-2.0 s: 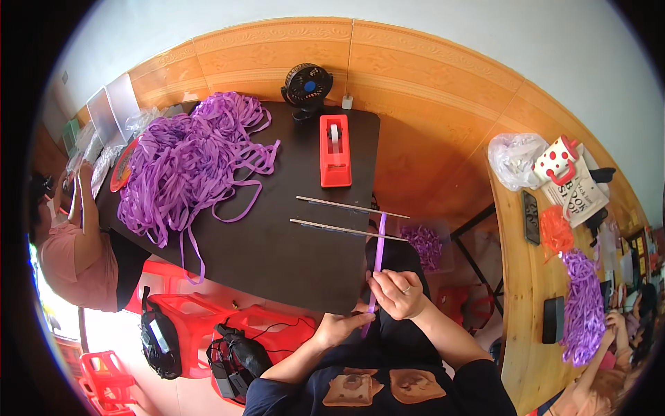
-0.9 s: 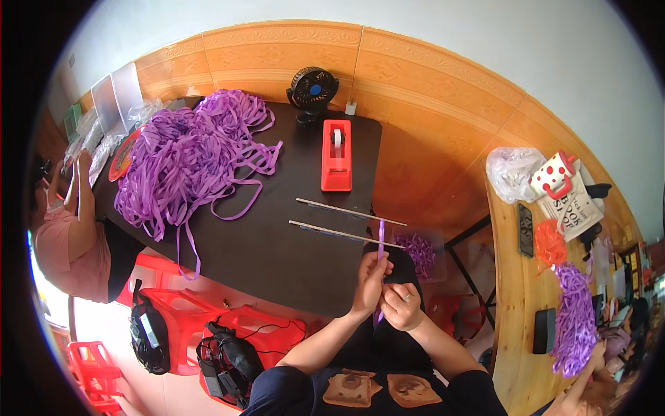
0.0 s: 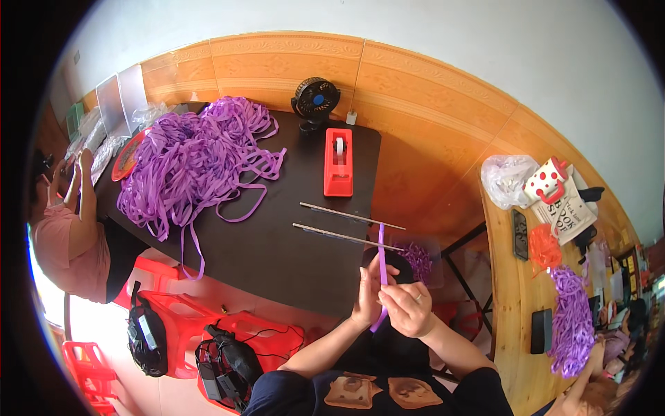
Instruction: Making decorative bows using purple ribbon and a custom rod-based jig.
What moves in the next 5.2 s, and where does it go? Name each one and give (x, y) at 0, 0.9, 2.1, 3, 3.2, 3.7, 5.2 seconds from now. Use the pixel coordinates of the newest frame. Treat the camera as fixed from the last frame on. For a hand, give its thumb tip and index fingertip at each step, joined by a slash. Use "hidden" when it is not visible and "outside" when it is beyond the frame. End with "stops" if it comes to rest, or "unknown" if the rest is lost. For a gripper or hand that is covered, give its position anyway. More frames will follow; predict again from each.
purple ribbon loop: (383, 272) (381, 224) (376, 241) (373, 260) (374, 260) (375, 254) (378, 240)
left hand: (363, 271)/(385, 255) (374, 245)/(376, 235) (375, 247)/(381, 245) (365, 299)/(371, 300) (365, 303)/(368, 305) (366, 309)/(371, 312) (379, 242)/(376, 233)
right hand: (386, 303)/(383, 294) (378, 208)/(375, 213) (372, 251)/(362, 251) (366, 285)/(363, 288) (370, 287)/(367, 289) (374, 296)/(371, 288) (373, 225)/(369, 225)

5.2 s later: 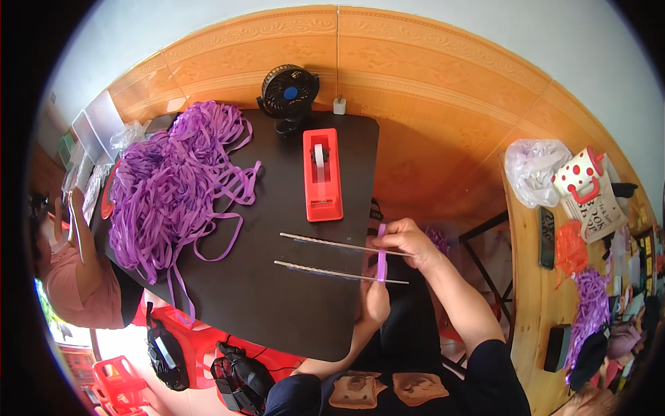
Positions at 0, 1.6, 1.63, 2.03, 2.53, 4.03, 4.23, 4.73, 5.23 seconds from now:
purple ribbon loop: (381, 258) (381, 262) (380, 262) (379, 260) (381, 262) (384, 275) (383, 265) stops
small piece of clear tape: hidden hidden hidden hidden hidden (344, 198) (370, 198) hidden hidden
left hand: (382, 262)/(379, 249) (378, 281)/(388, 275) (375, 279)/(388, 275) (356, 269)/(383, 272) (346, 268)/(381, 266) (353, 270)/(389, 267) (352, 269)/(388, 266) (348, 273)/(387, 270) (346, 275)/(385, 271)
right hand: (375, 241)/(371, 240) (380, 279)/(371, 280) (379, 279)/(370, 280) (376, 278)/(369, 279) (408, 277)/(402, 279) (344, 201)/(350, 207) (374, 213)/(379, 214) (386, 262)/(395, 263) (382, 260)/(395, 258)

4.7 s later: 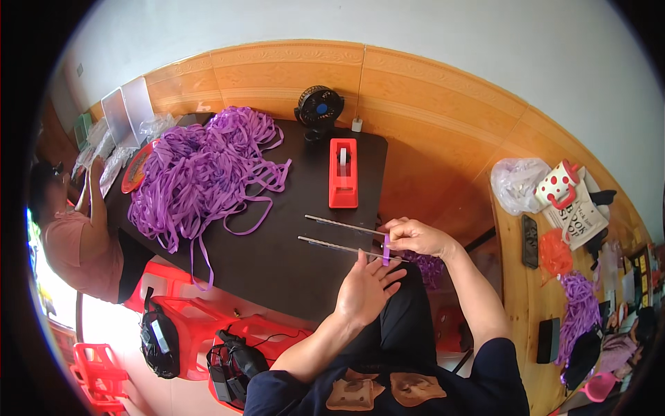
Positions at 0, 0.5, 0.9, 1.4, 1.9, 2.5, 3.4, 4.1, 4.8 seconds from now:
right hand: (390, 248)/(397, 250) (386, 248)/(397, 248) (387, 246)/(395, 247) (383, 244)/(403, 243) (408, 234)/(405, 248) (391, 251)/(384, 252) (389, 243)/(384, 233) (400, 240)/(384, 238) (389, 242)/(375, 245)

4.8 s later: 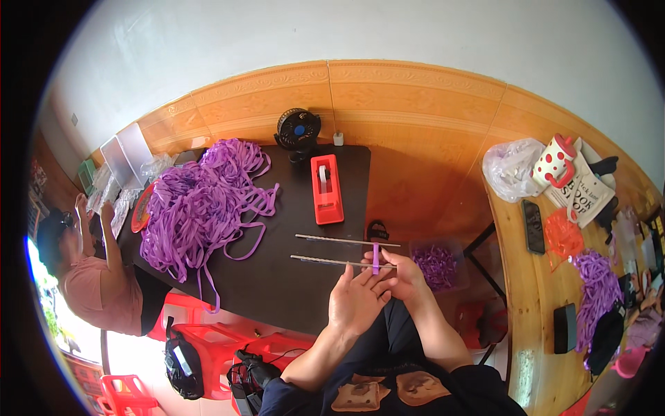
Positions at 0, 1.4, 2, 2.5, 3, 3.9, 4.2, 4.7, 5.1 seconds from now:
purple ribbon loop: (375, 259) (380, 255) (379, 257) (432, 253) hidden hidden hidden hidden hidden
purple ribbon loop: hidden hidden hidden hidden hidden (345, 334) (406, 292) (410, 314) (407, 319)
right hand: (383, 250)/(370, 254) (394, 258)/(386, 252) (391, 242)/(377, 234) (437, 244)/(432, 232) (448, 263)/(449, 253) (370, 303)/(365, 277) (481, 262)/(478, 261) (426, 318)/(431, 281) (456, 289)/(454, 284)

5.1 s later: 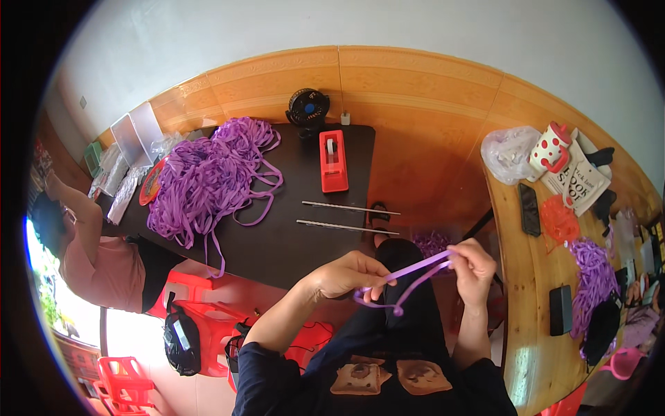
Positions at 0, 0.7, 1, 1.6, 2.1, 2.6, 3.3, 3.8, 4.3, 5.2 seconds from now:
purple ribbon loop: (405, 281) (400, 276) (398, 278) (393, 276) (385, 221) (382, 238) (376, 264) (374, 274) (386, 272) (429, 285)
left hand: (386, 280)/(394, 284) (396, 280)/(404, 285) (394, 284)/(404, 291) (399, 255)/(409, 255) (381, 241)/(387, 234) (383, 253)/(389, 249) (370, 314)/(380, 313) (368, 322)/(372, 312) (390, 281)/(388, 280) (411, 242)/(414, 242)
right hand: (452, 255)/(451, 249) (422, 288)/(423, 259) (410, 276)/(410, 265) (417, 233)/(414, 229) (393, 204)/(389, 200) (376, 237)/(376, 236) (368, 326)/(366, 325) (367, 331)/(367, 330) (383, 335)/(386, 336) (437, 333)/(441, 331)

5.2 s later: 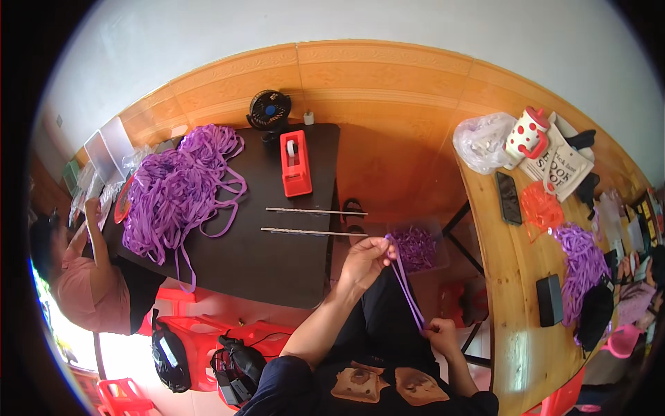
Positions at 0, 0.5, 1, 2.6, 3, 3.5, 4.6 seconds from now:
purple ribbon loop: (406, 285) (393, 317) (376, 334) (383, 268) (368, 234) (353, 240) (346, 272)
left hand: (382, 242)/(386, 242) (381, 304)/(386, 307) (378, 324)/(380, 328) (371, 262)/(374, 262) (358, 239)/(360, 236) (353, 245)/(355, 242) (346, 317)/(347, 317)
right hand: (421, 332)/(425, 330) (394, 308)/(393, 299) (389, 326)/(386, 323) (387, 231)/(386, 228) (365, 200)/(366, 193) (347, 233)/(347, 228) (349, 335)/(349, 333)

